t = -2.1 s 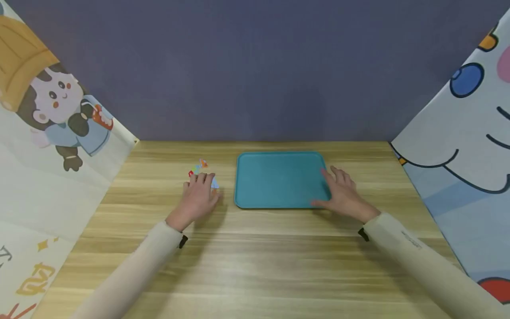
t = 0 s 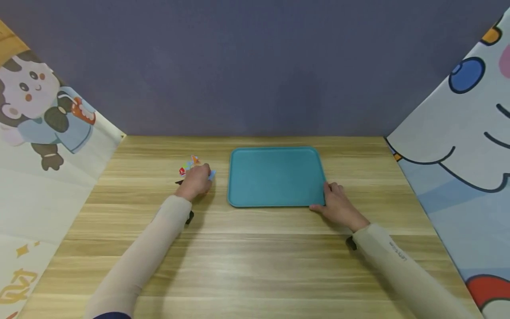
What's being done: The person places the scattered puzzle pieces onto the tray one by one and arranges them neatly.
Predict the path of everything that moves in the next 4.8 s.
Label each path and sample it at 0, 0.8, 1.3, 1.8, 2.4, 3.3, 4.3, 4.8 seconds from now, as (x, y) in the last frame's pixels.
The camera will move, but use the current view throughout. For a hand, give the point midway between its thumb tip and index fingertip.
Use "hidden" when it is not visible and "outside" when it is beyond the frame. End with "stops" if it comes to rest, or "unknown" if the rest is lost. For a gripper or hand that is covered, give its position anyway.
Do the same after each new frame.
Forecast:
light blue strip puzzle piece: (212, 175) (229, 159) (240, 158) stops
left hand: (209, 179) (228, 164) (239, 164) (239, 165) (222, 156) (181, 175) (184, 171) (186, 170)
right hand: (322, 195) (322, 195) (321, 194) (326, 180) stops

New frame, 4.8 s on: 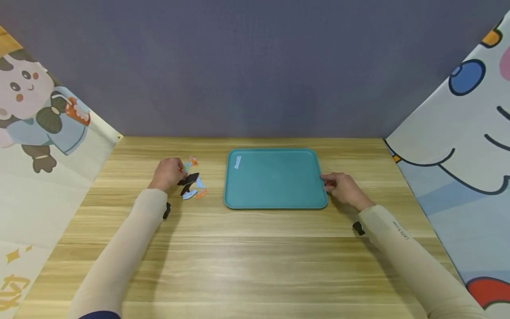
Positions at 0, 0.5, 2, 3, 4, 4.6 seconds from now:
red and green puzzle piece: (186, 166) (190, 162) hidden (255, 162) stops
left hand: (184, 172) (188, 169) (256, 166) (255, 155) (205, 161) (189, 177)

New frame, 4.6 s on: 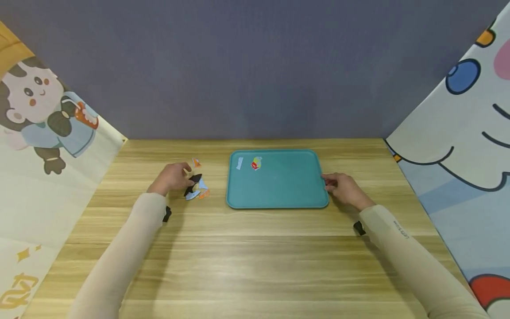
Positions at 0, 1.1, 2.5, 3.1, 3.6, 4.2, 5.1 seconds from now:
large blue and yellow puzzle piece: (194, 178) (187, 167) (187, 167) (208, 168) (231, 174) (243, 180) (243, 184)
left hand: (192, 178) (182, 169) (181, 171) (204, 174) (228, 178) (238, 190) (241, 179)

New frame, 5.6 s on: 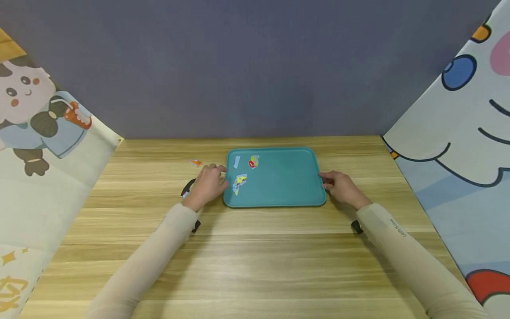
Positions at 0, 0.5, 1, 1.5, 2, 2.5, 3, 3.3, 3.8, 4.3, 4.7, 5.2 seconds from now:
curved blue puzzle piece with yellow tip: (187, 186) (187, 186) (187, 186) (191, 183) (189, 182) (191, 184) (191, 183) (197, 180) (219, 178) (243, 177) (257, 178) (258, 180)
left hand: (227, 177) (211, 177) (192, 182) (191, 184) (188, 182) (192, 185) (191, 186) (197, 184) (220, 180) (245, 179) (257, 183) (263, 184)

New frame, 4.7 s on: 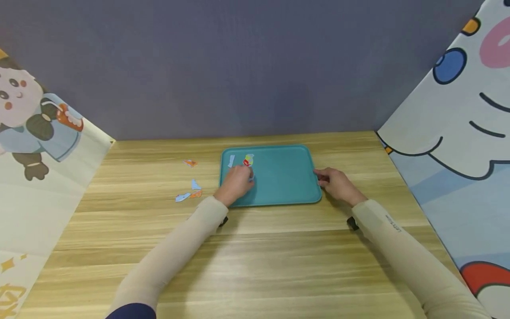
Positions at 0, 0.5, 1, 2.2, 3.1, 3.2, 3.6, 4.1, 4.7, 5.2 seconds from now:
small light blue puzzle piece: (182, 197) (182, 197) (182, 197) (184, 194) (184, 190) (186, 187) (198, 180) (223, 177) (256, 169) (267, 164)
left hand: (251, 182) (258, 183) (244, 176) (186, 193) (185, 193) (187, 191) (198, 184) (222, 181) (255, 172) (263, 166)

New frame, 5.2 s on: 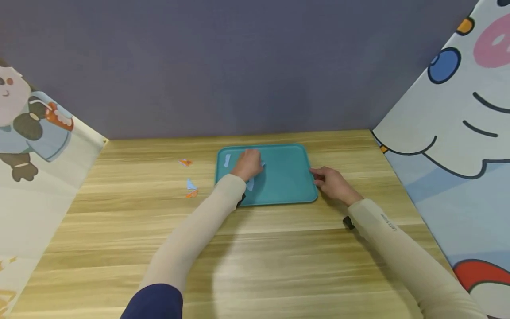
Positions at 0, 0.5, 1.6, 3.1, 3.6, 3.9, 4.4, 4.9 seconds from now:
blue and orange puzzle piece: (191, 189) (191, 189) (191, 189) (191, 189) (188, 187) (190, 189) (195, 187) (212, 181)
left hand: (259, 166) (264, 159) (233, 165) (190, 188) (186, 194) (189, 194) (196, 189) (213, 184)

